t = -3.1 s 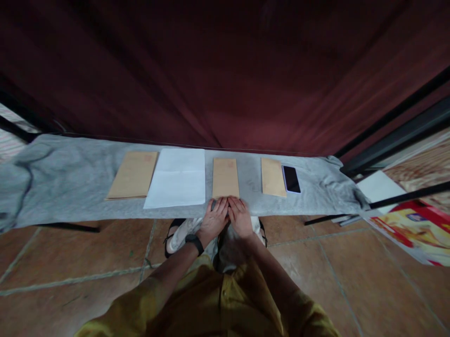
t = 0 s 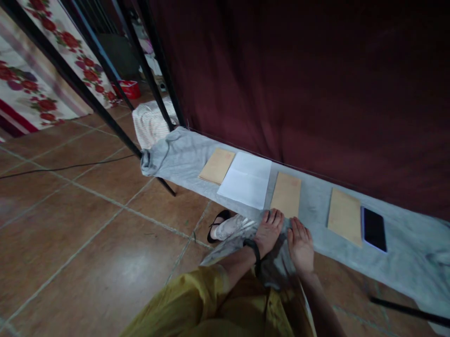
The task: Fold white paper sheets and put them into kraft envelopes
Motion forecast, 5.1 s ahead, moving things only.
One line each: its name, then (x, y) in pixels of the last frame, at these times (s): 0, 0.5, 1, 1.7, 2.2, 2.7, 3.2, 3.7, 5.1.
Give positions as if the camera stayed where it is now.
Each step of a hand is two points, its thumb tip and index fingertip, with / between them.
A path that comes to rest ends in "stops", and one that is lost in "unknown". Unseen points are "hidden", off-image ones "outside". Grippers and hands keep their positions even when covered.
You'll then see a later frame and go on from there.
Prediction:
left hand: (278, 228)/(283, 217) (275, 225)/(282, 216) (274, 225)/(281, 214) (278, 226)/(288, 217) (279, 224)/(286, 216) (272, 225)/(281, 214) (278, 231)/(283, 215) (278, 230)/(285, 214) (289, 209)/(282, 211)
right hand: (290, 233)/(290, 220) (285, 227)/(285, 215) (290, 228)/(291, 216) (291, 226)/(290, 215) (287, 226)/(287, 215) (293, 229)/(294, 218) (286, 223)/(286, 213) (294, 225)/(293, 216) (296, 210)/(299, 215)

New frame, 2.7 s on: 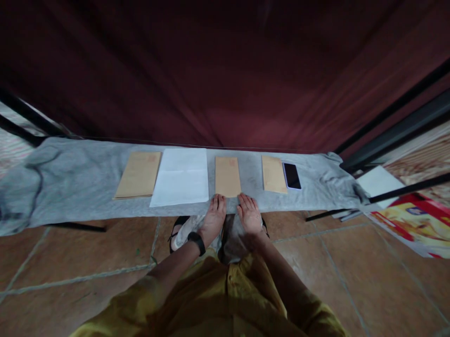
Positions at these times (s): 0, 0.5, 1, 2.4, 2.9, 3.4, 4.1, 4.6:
left hand: (221, 212)/(226, 199) (228, 215)/(228, 198) (228, 214)/(229, 197) (230, 192)/(226, 195) (229, 193)/(226, 195) (227, 194)/(224, 193) (226, 203)/(230, 200) (229, 209)/(228, 198)
right hand: (239, 207)/(238, 197) (232, 205)/(230, 196) (239, 203)/(237, 196) (237, 189)/(240, 192) unknown

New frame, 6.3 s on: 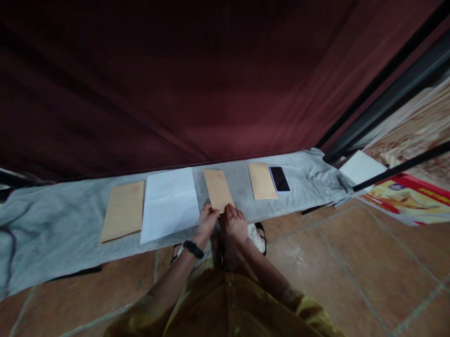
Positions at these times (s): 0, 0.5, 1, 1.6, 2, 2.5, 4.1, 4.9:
kraft envelope: (218, 189) (224, 183) (222, 184) (214, 185) (216, 192) (221, 193) (222, 194) (238, 186)
right hand: (226, 217)/(224, 207) (233, 202)/(232, 209) (232, 204)/(228, 208) (231, 211)/(226, 200) (230, 211)/(225, 202) (224, 225)/(222, 213) (231, 227)/(229, 214) (239, 203)/(240, 210)

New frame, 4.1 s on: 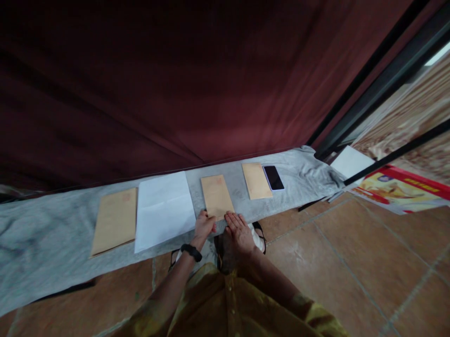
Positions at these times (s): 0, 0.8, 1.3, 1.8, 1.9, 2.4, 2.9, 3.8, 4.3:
kraft envelope: (217, 196) (232, 187) (226, 193) (223, 196) (224, 196) (227, 193) (228, 195) (231, 189) (236, 188)
left hand: (216, 217)/(213, 215) (222, 208)/(221, 212) (227, 213)/(223, 216) (221, 217)/(217, 213) (222, 217)/(218, 213) (225, 216)/(221, 213) (222, 219)/(220, 208) (230, 231)/(240, 216) (230, 228)/(237, 213)
right hand: (228, 228)/(225, 216) (235, 204)/(236, 211) (230, 213)/(232, 215) (237, 209)/(240, 211) (238, 210)/(239, 212) (243, 211)/(242, 210) (243, 211)/(244, 212) (245, 212)/(248, 212) (250, 211)/(253, 211)

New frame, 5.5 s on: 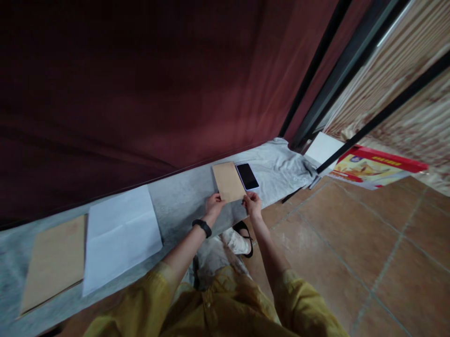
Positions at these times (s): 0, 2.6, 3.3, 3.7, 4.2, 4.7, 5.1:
creased white paper sheet: (122, 234) (122, 234) (122, 234) (122, 234) (122, 236) (117, 244) (126, 246)
left hand: (227, 201)/(224, 197) (226, 204)/(225, 198) (195, 240)/(196, 225) (145, 268)/(126, 258) (146, 279)/(138, 263) (137, 285)/(131, 270) (71, 262)/(97, 255)
right hand: (245, 194)/(248, 195) (245, 197)/(246, 195) (244, 208)/(246, 204) (194, 233)/(193, 228) (164, 230)/(160, 226) (141, 226)/(146, 225) (139, 227)/(148, 224)

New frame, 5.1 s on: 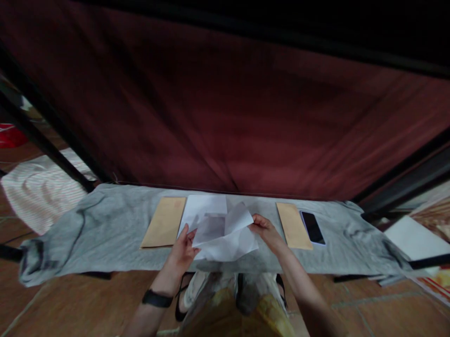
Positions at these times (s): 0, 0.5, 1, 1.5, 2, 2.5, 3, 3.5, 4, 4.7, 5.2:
creased white paper sheet: (224, 234) (258, 211) (258, 219) (252, 227) (256, 228) (257, 229) (257, 227) (255, 225) stops
left hand: (195, 226)/(202, 230) (248, 212)/(244, 203) (239, 234)/(249, 230) (230, 251)/(244, 238) (234, 244)/(245, 237) (262, 275)/(267, 260) (257, 264)/(265, 256) (258, 263)/(261, 255) (237, 241)/(239, 232) (235, 241)/(235, 231) (228, 240)/(228, 230)
right hand: (248, 225)/(249, 226) (284, 219)/(279, 212) (278, 237)/(274, 230) (280, 263)/(271, 252) (275, 266)/(264, 257) (278, 267)/(268, 258) (273, 257)/(265, 249) (254, 241)/(249, 231) stops

